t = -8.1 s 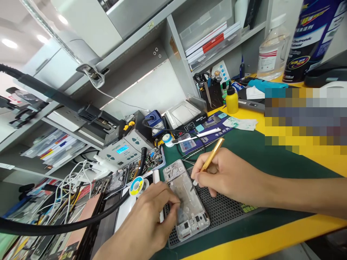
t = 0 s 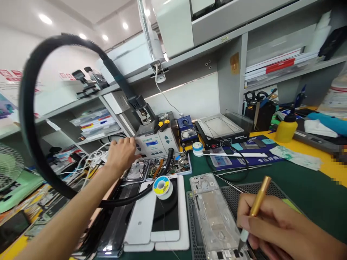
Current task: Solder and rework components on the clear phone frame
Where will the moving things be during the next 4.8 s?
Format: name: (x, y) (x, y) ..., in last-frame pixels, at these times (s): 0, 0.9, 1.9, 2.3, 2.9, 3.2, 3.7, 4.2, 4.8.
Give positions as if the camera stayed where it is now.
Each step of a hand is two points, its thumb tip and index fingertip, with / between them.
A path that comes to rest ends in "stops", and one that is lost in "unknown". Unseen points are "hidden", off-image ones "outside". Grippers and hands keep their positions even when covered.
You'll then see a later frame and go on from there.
gold-handled craft knife: (255, 209) (261, 185) (237, 184) stops
left hand: (138, 150)/(134, 144) (191, 175)/(191, 183) (161, 230)/(170, 236) (170, 259)/outside (193, 227)/(201, 238) (194, 216)/(202, 235) unknown
right hand: (227, 215)/(243, 230) (244, 179)/(230, 177) (251, 175)/(231, 173) (246, 192)/(233, 191) (218, 234)/(207, 226) (216, 222)/(209, 232) (229, 214)/(224, 227) (215, 215)/(213, 228) (233, 216)/(230, 227)

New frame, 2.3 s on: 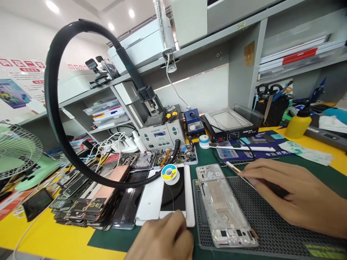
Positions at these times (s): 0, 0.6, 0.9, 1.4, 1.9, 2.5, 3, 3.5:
left hand: (179, 233)/(187, 246) (202, 207)/(209, 218) (202, 199)/(209, 216) unknown
right hand: (254, 181)/(241, 179) (224, 216)/(214, 208) (222, 206)/(216, 214) (235, 200)/(231, 210) (223, 199)/(220, 210) (240, 201)/(237, 210) (231, 203)/(232, 212) (230, 203)/(235, 213)

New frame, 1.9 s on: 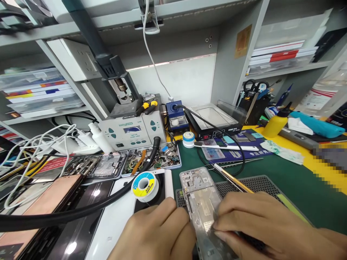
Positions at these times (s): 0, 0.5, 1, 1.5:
left hand: (180, 226)/(184, 244) (184, 221)/(192, 230) (182, 223)/(191, 228) (182, 224)/(190, 228)
right hand: (221, 226)/(215, 240) (239, 222)/(238, 239) (229, 227)/(232, 241) (225, 223)/(234, 239)

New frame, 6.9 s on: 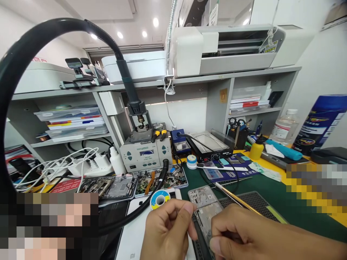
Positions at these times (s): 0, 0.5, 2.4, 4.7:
solder wire spool with yellow and blue label: (160, 200) (160, 200) (167, 205) (159, 204)
left hand: (200, 198)/(198, 213) (200, 198)/(199, 214) (160, 221)/(178, 203) unknown
right hand: (213, 244)/outside (216, 249)/outside outside (186, 168)/(184, 160)

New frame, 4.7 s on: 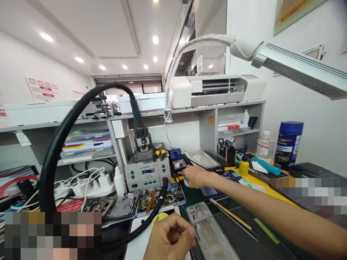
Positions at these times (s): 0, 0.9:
right hand: (183, 185)/(181, 177) (197, 188)/(194, 180)

